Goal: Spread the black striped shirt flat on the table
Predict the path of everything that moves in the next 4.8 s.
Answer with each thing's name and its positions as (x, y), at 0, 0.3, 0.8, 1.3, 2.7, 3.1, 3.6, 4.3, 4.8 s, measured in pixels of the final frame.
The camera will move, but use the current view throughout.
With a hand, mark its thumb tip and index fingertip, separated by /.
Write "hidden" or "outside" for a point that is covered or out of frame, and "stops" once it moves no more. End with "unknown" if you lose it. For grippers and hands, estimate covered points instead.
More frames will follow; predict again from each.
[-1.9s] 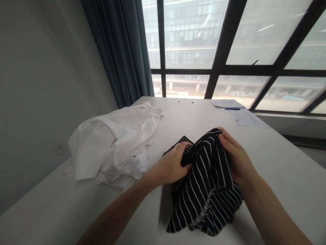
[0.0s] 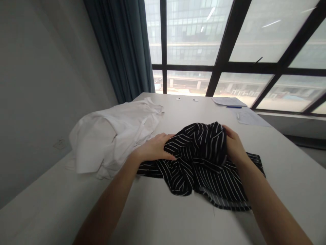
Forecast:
black striped shirt: (204, 162) (202, 162) (208, 171) (203, 169) hidden (229, 204) hidden (120, 145) (104, 144)
left hand: (175, 157)/(178, 138) (167, 138)/(168, 143) (174, 149)/(180, 144) (177, 137)/(171, 139) (166, 125)/(167, 126) (182, 120)/(179, 118) (177, 196)/(181, 185) (120, 109)/(123, 105) (155, 133)/(156, 135)
right hand: (216, 132)/(213, 131) (227, 136)/(224, 132) (188, 148)/(184, 146) (202, 147)/(198, 140) (223, 143)/(220, 142) (188, 134)/(185, 133) (231, 52)/(223, 56) (197, 132)/(195, 128) (205, 155)/(202, 151)

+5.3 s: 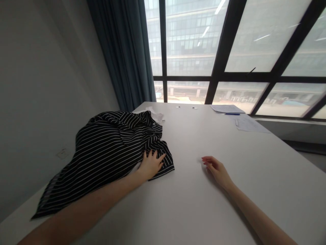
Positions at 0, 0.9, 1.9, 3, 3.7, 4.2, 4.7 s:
left hand: (161, 161)/(164, 153) (172, 169)/(175, 160) (181, 186)/(191, 181) (181, 186)/(192, 180) (181, 186)/(191, 180) (182, 187)/(192, 181) (143, 148)/(142, 139)
right hand: (206, 162)/(202, 161) (217, 174)/(212, 168) (214, 178)/(209, 168) stops

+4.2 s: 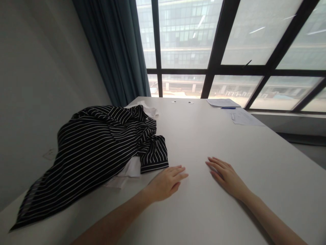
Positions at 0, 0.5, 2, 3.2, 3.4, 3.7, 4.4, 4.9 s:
black striped shirt: (98, 153) (96, 152) (159, 181) (174, 177) (174, 176) (176, 173) (175, 175) (173, 175)
left hand: (179, 183)/(189, 177) (136, 144)/(135, 136) (162, 155)/(162, 145) (152, 128)/(154, 126) (169, 135)/(167, 128) (156, 124)/(156, 124) (167, 165)/(171, 151) (121, 106)/(121, 111)
right hand: (212, 172)/(206, 163) (211, 171)/(206, 163) (268, 159)/(266, 153) (220, 146)/(216, 145) (204, 137)/(199, 134) (196, 133)/(196, 130) (198, 155)/(196, 147) (205, 156)/(202, 148)

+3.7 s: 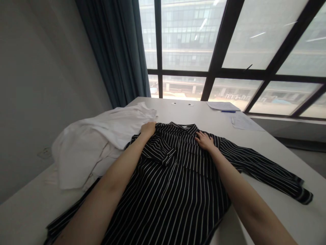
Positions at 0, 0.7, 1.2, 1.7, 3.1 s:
black striped shirt: (174, 178) (173, 180) (171, 181) (171, 184) (182, 199)
left hand: (155, 127)/(155, 126) (166, 170)/(170, 155) (119, 108)/(120, 113) (122, 154)/(125, 146) (133, 171)/(134, 173)
right hand: (196, 137)/(196, 133) (198, 159)/(196, 151) (205, 162)/(202, 153) (227, 184)/(224, 182) (251, 186)/(247, 180)

